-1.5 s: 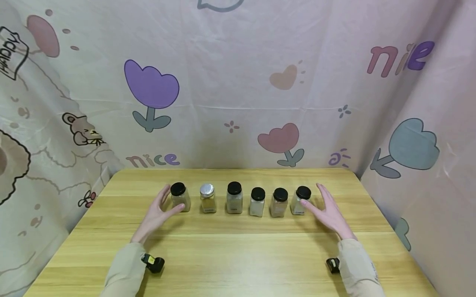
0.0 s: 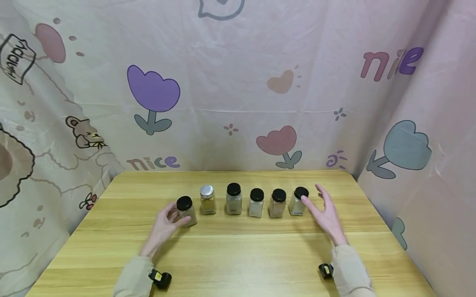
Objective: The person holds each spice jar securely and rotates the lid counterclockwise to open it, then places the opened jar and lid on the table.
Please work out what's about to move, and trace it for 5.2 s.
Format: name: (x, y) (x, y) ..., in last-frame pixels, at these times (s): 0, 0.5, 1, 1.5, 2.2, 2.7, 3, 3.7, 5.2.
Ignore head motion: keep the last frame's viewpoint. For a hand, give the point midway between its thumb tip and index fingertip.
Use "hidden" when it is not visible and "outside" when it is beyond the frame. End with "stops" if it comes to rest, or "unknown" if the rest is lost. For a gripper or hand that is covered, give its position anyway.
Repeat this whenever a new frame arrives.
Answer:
glass jar of beige spice: (187, 215) (202, 222) (215, 224) (232, 227) (238, 229) stops
black jar lid: (184, 203) (200, 208) (213, 211) (233, 213) (239, 215) stops
left hand: (181, 213) (197, 218) (211, 221) (230, 223) (236, 226) stops
right hand: (308, 192) (289, 198) (262, 207) (237, 215) (229, 217) stops

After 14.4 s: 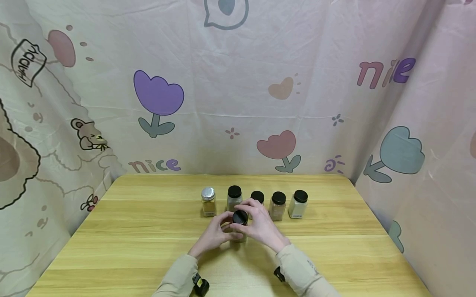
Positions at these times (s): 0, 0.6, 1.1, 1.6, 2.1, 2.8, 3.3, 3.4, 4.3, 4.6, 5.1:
glass jar of beige spice: (239, 232) (239, 232) (239, 232) (239, 232) (239, 232) (233, 231) (217, 228) (214, 227) (186, 213) (183, 208) (181, 202)
black jar lid: (240, 217) (240, 218) (240, 218) (241, 217) (240, 217) (238, 215) (235, 214) (232, 214) (203, 228) (198, 229) (189, 228)
left hand: (237, 230) (237, 229) (237, 230) (237, 230) (237, 230) (231, 230) (213, 228) (210, 228) (179, 211) (175, 205) (172, 201)
right hand: (228, 219) (229, 220) (227, 220) (227, 218) (228, 220) (227, 216) (223, 211) (221, 211) (194, 230) (188, 231) (180, 230)

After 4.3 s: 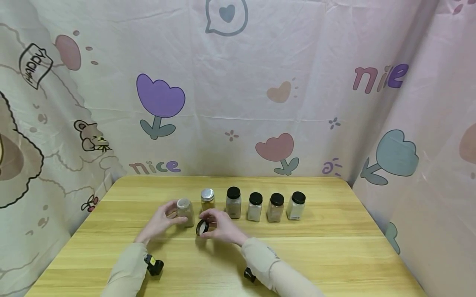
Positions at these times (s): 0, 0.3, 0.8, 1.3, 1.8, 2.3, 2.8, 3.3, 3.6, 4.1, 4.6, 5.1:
glass jar of beige spice: (185, 214) (182, 209) (180, 203) stops
black jar lid: (202, 228) (197, 229) (188, 228) (185, 226) (180, 225) stops
left hand: (179, 212) (175, 206) (172, 201) (169, 201) (163, 201) (162, 202) (159, 202) (150, 203) (154, 210) (171, 212) (191, 208) (198, 203)
right hand: (193, 230) (187, 232) (179, 230) (176, 228) (173, 227) (171, 226) (173, 226) (182, 225) (191, 224) (209, 222) (230, 218) (245, 214)

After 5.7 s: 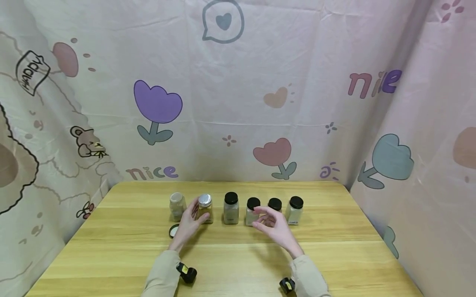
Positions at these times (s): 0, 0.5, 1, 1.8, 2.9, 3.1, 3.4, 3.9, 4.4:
glass jar of yellow spice: (206, 213) (208, 216) (212, 224) (228, 232) (231, 234) stops
silver jar lid: (205, 200) (206, 202) (211, 211) (227, 217) (232, 219) stops
left hand: (198, 207) (202, 211) (207, 221) (223, 229) (230, 231) stops
right hand: (249, 219) (248, 219) (247, 220) (238, 221) (222, 223) stops

